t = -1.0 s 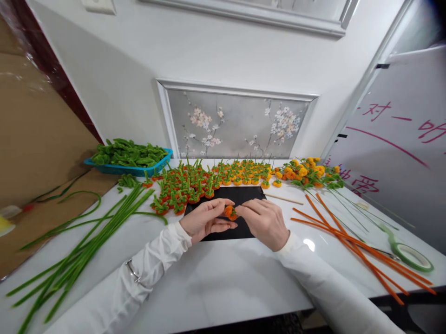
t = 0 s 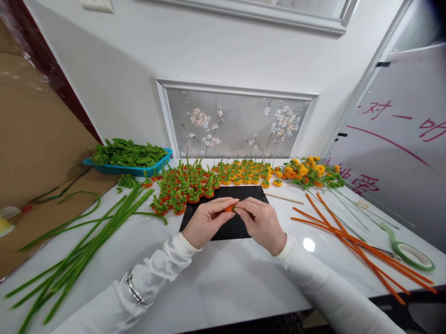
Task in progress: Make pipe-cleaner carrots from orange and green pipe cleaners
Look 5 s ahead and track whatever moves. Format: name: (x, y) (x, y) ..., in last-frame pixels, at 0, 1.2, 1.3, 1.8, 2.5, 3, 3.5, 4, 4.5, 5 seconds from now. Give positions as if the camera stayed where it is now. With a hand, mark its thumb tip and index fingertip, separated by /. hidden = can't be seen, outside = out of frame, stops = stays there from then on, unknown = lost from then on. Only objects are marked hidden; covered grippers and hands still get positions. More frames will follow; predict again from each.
orange pipe-cleaner carrot with green stem: (231, 209) (232, 219) (233, 218) (238, 216) (230, 210) (231, 207) (232, 212) (234, 209) stops
left hand: (235, 214)/(239, 201) (236, 218)/(233, 214) (235, 218)/(235, 215) (234, 219)/(242, 213) (231, 211)/(228, 204) (231, 210)/(233, 203) (233, 213)/(236, 209) (233, 212)/(231, 202) (232, 211)/(239, 206) (233, 209)/(237, 204)
right hand: (241, 209)/(233, 209) (242, 217)/(233, 219) (242, 216)/(234, 218) (238, 217)/(239, 218) (248, 201)/(245, 198) (235, 210)/(235, 203) (234, 210)/(234, 209) (235, 209)/(234, 210) (234, 210)/(235, 204) (239, 204)/(238, 206)

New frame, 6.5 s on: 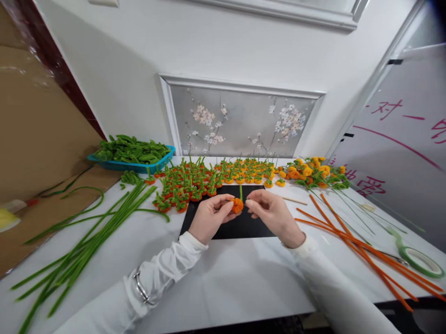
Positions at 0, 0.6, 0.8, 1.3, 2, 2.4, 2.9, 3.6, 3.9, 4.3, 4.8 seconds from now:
right hand: (247, 201)/(247, 200) (241, 209)/(238, 207) (242, 209)/(238, 208) (244, 209)/(239, 208) (243, 207)/(235, 208) (243, 205)/(238, 204) (240, 206)/(237, 203) (243, 199)/(238, 198) (239, 206)/(234, 201) (241, 204)/(238, 201) (241, 208)/(236, 206)

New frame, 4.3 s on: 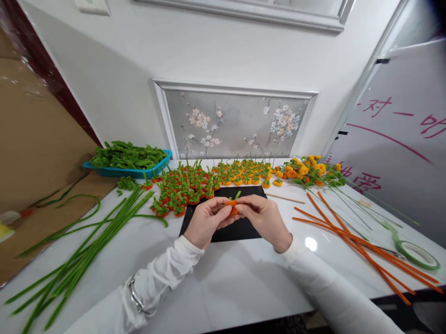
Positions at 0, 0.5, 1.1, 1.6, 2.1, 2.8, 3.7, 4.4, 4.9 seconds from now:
orange pipe-cleaner carrot with green stem: (233, 206) (233, 209) (234, 210) (236, 212) (234, 207) (230, 205) (227, 206) (233, 211) (233, 215)
left hand: (235, 207)/(232, 204) (233, 210)/(234, 204) (234, 210)/(238, 208) (233, 205)/(238, 201) (233, 205)/(234, 203) (228, 202)/(231, 198) (230, 203)/(227, 202) (239, 214)/(235, 209) (240, 216)/(236, 211)
right hand: (239, 206)/(236, 203) (239, 210)/(234, 209) (239, 210)/(235, 209) (240, 204)/(241, 203) (237, 212)/(236, 201) (239, 210)/(233, 199) (243, 203)/(244, 206) (237, 211)/(239, 207) (239, 214)/(237, 214)

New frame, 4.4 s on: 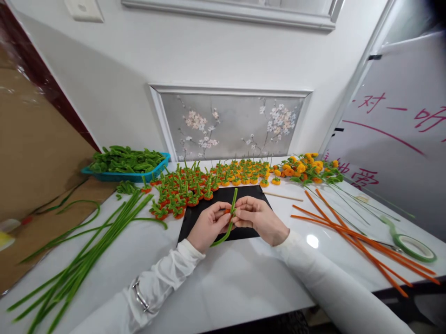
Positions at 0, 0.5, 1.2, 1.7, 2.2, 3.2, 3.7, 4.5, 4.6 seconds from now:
orange pipe-cleaner carrot with green stem: (231, 212) (231, 216) (234, 231) (233, 229) (230, 216) (233, 211) stops
left hand: (236, 215)/(233, 210) (237, 216)/(234, 211) (237, 229)/(236, 223) (235, 229)/(235, 221) (235, 220)/(237, 215) (233, 215)/(237, 206) (232, 213)/(232, 212) stops
right hand: (234, 212)/(237, 208) (237, 215)/(235, 215) (238, 223)/(236, 229) (240, 225)/(233, 228) (237, 218)/(237, 224) (235, 217)/(241, 211) (234, 216)/(238, 213) (236, 215)/(235, 211) (238, 214)/(234, 212)

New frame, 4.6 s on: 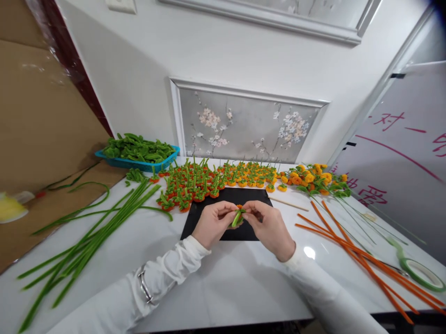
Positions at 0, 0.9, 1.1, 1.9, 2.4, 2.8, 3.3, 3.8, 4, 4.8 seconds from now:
orange pipe-cleaner carrot with green stem: (240, 211) (239, 218) (238, 222) (240, 213) (239, 211) (241, 211) (238, 214) (238, 217) (239, 218) (236, 228)
left hand: (243, 212)/(239, 212) (244, 215)/(241, 217) (243, 220)/(239, 218) (241, 215)/(243, 218) (235, 199)/(238, 209) (241, 209)/(236, 214) (240, 217)/(238, 214) (244, 216)/(237, 216) (245, 217)/(238, 218) (242, 222)/(236, 221)
right hand: (246, 214)/(242, 211) (244, 215)/(244, 218) (247, 218)/(240, 223) (247, 214)/(242, 220) (252, 206)/(252, 209) (243, 221)/(247, 210) (243, 220)/(246, 209) (241, 216)/(243, 215) (243, 218)/(244, 219) (245, 223)/(238, 227)

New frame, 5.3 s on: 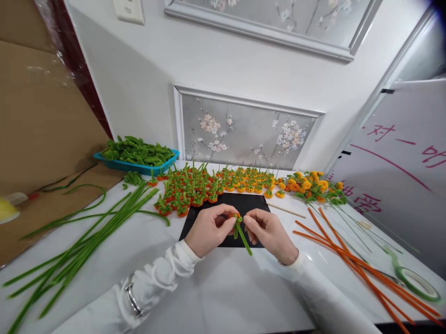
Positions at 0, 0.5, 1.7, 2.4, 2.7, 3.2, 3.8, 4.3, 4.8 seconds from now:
orange pipe-cleaner carrot with green stem: (238, 220) (238, 222) (241, 224) (238, 238) (238, 235) (239, 228) (230, 241) (239, 223) (238, 230)
left hand: (239, 220)/(241, 217) (240, 218)/(241, 215) (242, 226)/(239, 226) (246, 229)/(239, 232) (245, 226)/(238, 231) (238, 225)/(239, 230) (240, 233)/(237, 235) (236, 220)/(237, 224) (240, 222)/(237, 227)
right hand: (245, 218)/(246, 225) (245, 219)/(244, 222) (242, 231)/(244, 228) (248, 230)/(244, 237) (250, 229)/(245, 237) (244, 229)/(246, 233) (244, 242)/(232, 244) (245, 222)/(246, 230) (247, 227)/(244, 231)

